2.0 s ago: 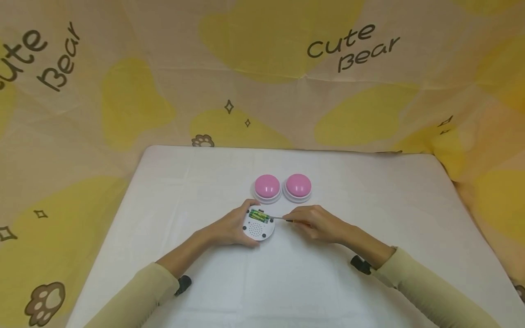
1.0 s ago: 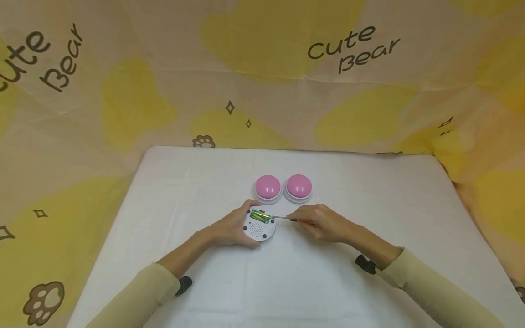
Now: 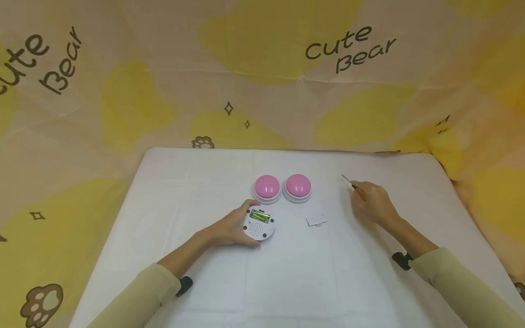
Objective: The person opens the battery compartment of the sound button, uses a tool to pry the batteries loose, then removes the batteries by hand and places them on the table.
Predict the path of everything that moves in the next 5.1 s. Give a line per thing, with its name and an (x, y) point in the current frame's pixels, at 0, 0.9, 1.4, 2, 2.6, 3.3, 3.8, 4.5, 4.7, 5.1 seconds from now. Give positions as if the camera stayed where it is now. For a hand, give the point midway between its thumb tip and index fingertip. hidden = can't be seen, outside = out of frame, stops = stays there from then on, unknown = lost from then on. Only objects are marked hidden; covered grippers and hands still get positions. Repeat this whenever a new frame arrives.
green battery: (262, 214) (262, 214) (262, 214) (262, 214) (262, 214) (261, 214) (261, 214) (265, 213) (275, 209) (306, 201)
right hand: (352, 188) (348, 194) (345, 190) (283, 201) (264, 213) (260, 214) (259, 214) (266, 211) (276, 207) (308, 199)

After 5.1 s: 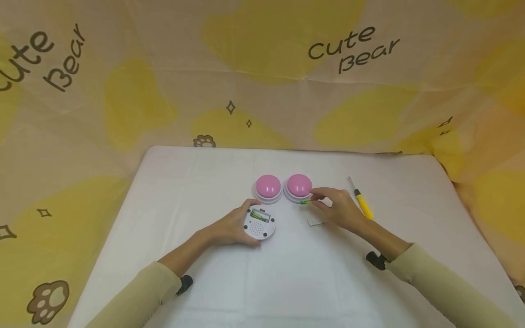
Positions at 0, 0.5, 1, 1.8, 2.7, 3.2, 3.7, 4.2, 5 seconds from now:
green battery: (307, 201) (327, 197) stops
green battery: (260, 218) (260, 218) (260, 218) (260, 218) (260, 218) (257, 215) (256, 215) (254, 212) (298, 187)
right hand: (309, 199) (329, 194) (331, 195) (325, 188) (262, 211) (253, 215) (251, 214) (250, 214) (294, 188)

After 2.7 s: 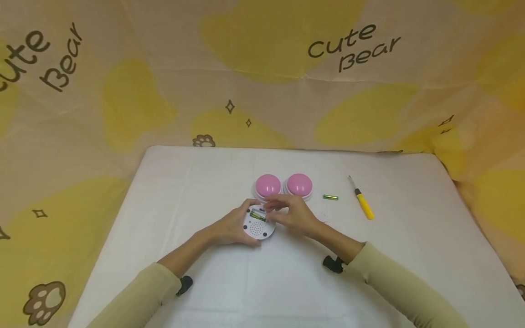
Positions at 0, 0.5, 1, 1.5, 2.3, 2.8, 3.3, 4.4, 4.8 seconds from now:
pink and white sound button: (259, 223) (259, 222) (259, 223) (258, 223) (259, 223) (259, 223) (259, 223) (255, 219) (240, 195)
green battery: (258, 217) (257, 215) (256, 215) (254, 212) (298, 187) (327, 178) (330, 186) stops
left hand: (259, 224) (259, 224) (258, 224) (258, 225) (259, 223) (258, 224) (258, 224) (254, 219) (240, 195)
right hand: (262, 211) (253, 216) (251, 215) (250, 215) (294, 188) (323, 177) (326, 184) (334, 181) (344, 180)

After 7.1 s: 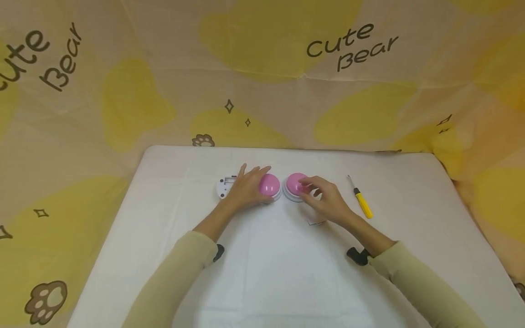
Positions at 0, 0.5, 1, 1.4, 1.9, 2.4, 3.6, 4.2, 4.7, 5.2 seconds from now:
pink and white sound button: (267, 187) (269, 187) (276, 185) (283, 193) (278, 215) (277, 218) (274, 223) (273, 219) stops
white battery cover: hidden hidden hidden hidden (284, 208) (280, 209) (275, 215) (274, 211) stops
left hand: (269, 184) (270, 182) (273, 181) (277, 188) (281, 210) (276, 217) (273, 225) (273, 220) stops
right hand: (297, 189) (296, 191) (292, 195) (290, 196) (280, 213) (282, 216) (276, 217) (272, 212) stops

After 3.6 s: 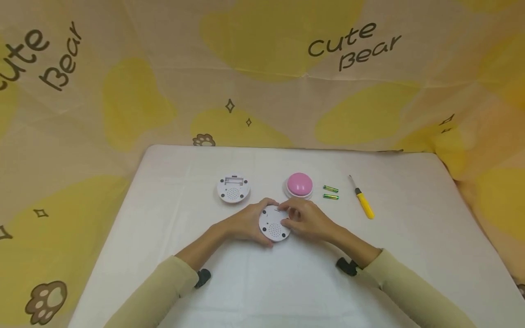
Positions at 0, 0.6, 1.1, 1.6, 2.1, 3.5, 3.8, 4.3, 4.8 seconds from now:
white battery cover: (276, 215) (275, 211) (275, 210) (275, 210) (275, 210) (274, 209) (273, 210) (302, 201) (330, 208)
right hand: (277, 217) (273, 212) (271, 213) (272, 213) (272, 213) (274, 210) (275, 209) (303, 201) (333, 208)

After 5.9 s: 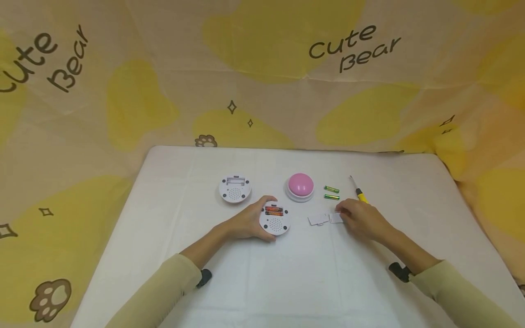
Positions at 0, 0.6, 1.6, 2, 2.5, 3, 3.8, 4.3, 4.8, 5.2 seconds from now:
yellow-handled screwdriver: (362, 196) (362, 196) (360, 196) (361, 196) (356, 188) (329, 195) (310, 209) stops
right hand: (336, 214) (336, 213) (355, 195) (357, 194) (349, 186) (323, 194) (305, 212) stops

